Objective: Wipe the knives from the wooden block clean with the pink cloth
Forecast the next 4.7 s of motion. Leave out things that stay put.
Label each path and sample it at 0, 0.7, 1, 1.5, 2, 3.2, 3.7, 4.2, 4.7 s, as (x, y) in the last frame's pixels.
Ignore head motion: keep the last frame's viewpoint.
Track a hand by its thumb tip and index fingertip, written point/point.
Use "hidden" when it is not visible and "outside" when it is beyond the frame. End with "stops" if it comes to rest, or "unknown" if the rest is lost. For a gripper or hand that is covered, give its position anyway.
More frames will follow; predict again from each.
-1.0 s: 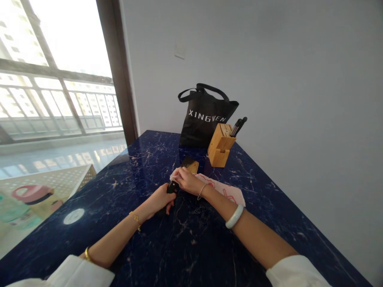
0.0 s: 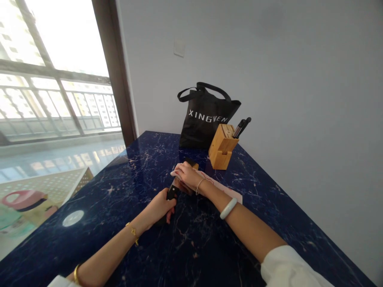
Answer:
pink patterned cloth: (218, 187) (224, 185) (228, 194) (237, 198) (230, 182) (215, 181) (224, 187) (232, 199) (228, 181)
right hand: (176, 170)/(175, 172) (186, 170)/(185, 169) (180, 182)/(180, 181) (191, 194)/(189, 192) (196, 164)/(196, 162) (182, 164)/(180, 166) (185, 170)/(185, 169) (184, 191)/(185, 189) (194, 162)/(194, 160)

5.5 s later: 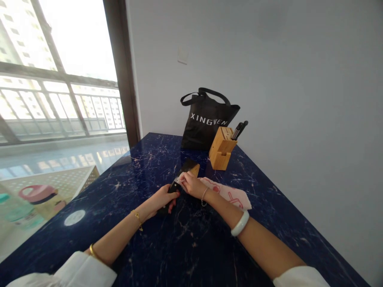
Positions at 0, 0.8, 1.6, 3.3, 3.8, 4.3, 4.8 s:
cleaver with black handle: (184, 172) (183, 179) (182, 176) hidden (186, 170) (190, 168) (192, 166)
pink patterned cloth: (225, 194) (213, 205) (224, 205) (239, 210) (237, 215) (233, 215) (232, 215)
left hand: (181, 191)/(179, 192) (160, 171)/(177, 184) (178, 188)/(183, 184) unknown
right hand: (182, 182)/(181, 182) (168, 200)/(165, 199) (195, 178)/(195, 174) (201, 187)/(205, 183) (201, 183)/(200, 176) (192, 187)/(189, 185) (191, 186)/(190, 184)

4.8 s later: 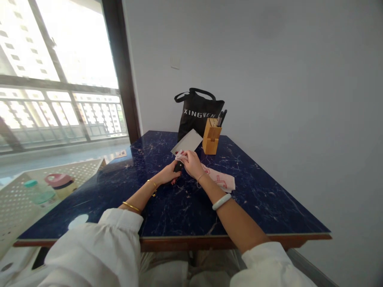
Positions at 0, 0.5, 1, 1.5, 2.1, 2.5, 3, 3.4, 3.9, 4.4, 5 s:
cleaver with black handle: (185, 146) (184, 147) (185, 148) (191, 145) (185, 155) (186, 154) (183, 153) (187, 146) (182, 146) (184, 150) (187, 153)
pink patterned cloth: (215, 177) (216, 178) (218, 179) (203, 173) (203, 169) (206, 165) (212, 169) (207, 167) (209, 169) (202, 166) (207, 166)
right hand: (185, 160)/(183, 158) (185, 161)/(184, 159) (184, 160)/(183, 158) (179, 149)/(177, 147) (191, 139)/(189, 138) (201, 139)/(200, 137) (186, 150)/(186, 149) (180, 147)/(180, 146) (183, 158)/(182, 156) (195, 146)/(196, 143) (204, 139)/(205, 139)

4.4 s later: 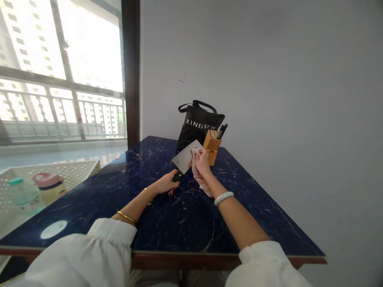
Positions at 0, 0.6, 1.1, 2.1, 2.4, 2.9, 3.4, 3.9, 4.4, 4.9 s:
cleaver with black handle: (185, 159) (187, 162) (186, 164) (185, 162) (182, 158) (171, 174) (172, 167) (168, 166) (168, 166) (175, 159)
pink patterned cloth: (200, 177) (205, 177) (203, 177) (205, 176) (205, 179) (207, 181) (202, 183) (198, 185) (201, 184) (203, 183)
left hand: (180, 183)/(180, 178) (180, 185)/(182, 179) (180, 185)/(181, 180) (180, 185)/(180, 180) (180, 184)/(179, 180) (172, 165)/(178, 178) (159, 159)/(169, 171) (154, 161)/(163, 170) (158, 161)/(175, 172) (181, 181)/(179, 175)
right hand: (196, 156)/(197, 153) (204, 150)/(205, 150) (196, 154)/(196, 152) (200, 155)/(199, 153) (181, 169)/(180, 166) (179, 170)/(179, 168) (169, 174)/(168, 172) (163, 175)/(163, 175) (175, 170)/(174, 169) (181, 169)/(181, 167)

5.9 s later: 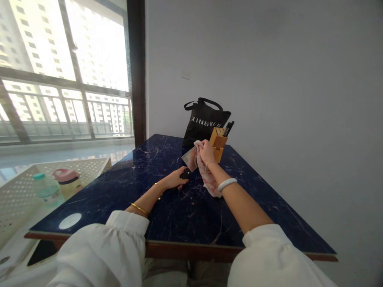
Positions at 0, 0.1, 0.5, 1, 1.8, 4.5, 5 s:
cleaver with black handle: (190, 160) (192, 160) (190, 159) (182, 155) (178, 158) (229, 113) (217, 122)
left hand: (190, 181)/(190, 173) (190, 181)/(191, 174) (190, 180)/(189, 174) (186, 172)/(184, 170) (183, 170)/(182, 172) unknown
right hand: (201, 145)/(201, 145) (206, 143)/(206, 143) (201, 153)/(201, 152) (192, 165)/(192, 163) (189, 170)/(189, 170) (237, 88)/(238, 93) (215, 118)/(221, 116)

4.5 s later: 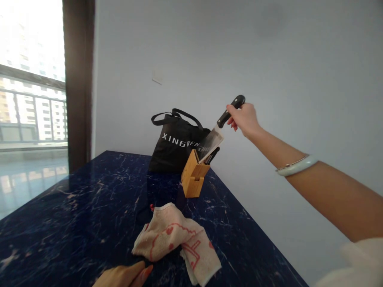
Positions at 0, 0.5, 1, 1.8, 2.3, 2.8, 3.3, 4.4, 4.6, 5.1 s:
cleaver with black handle: (214, 137) (197, 145) stops
pink patterned cloth: (178, 239) (178, 239) (178, 239) (178, 239) (191, 248) (191, 245) (199, 265) (196, 260) (198, 257) (204, 257)
pointed kitchen knife: (209, 157) (209, 157) (208, 158) (142, 219) (93, 216) (128, 225) (154, 220) (152, 221) (161, 221) (160, 226)
right hand: (227, 107)/(226, 113) (195, 140)/(202, 137) (208, 158)/(211, 154) unknown

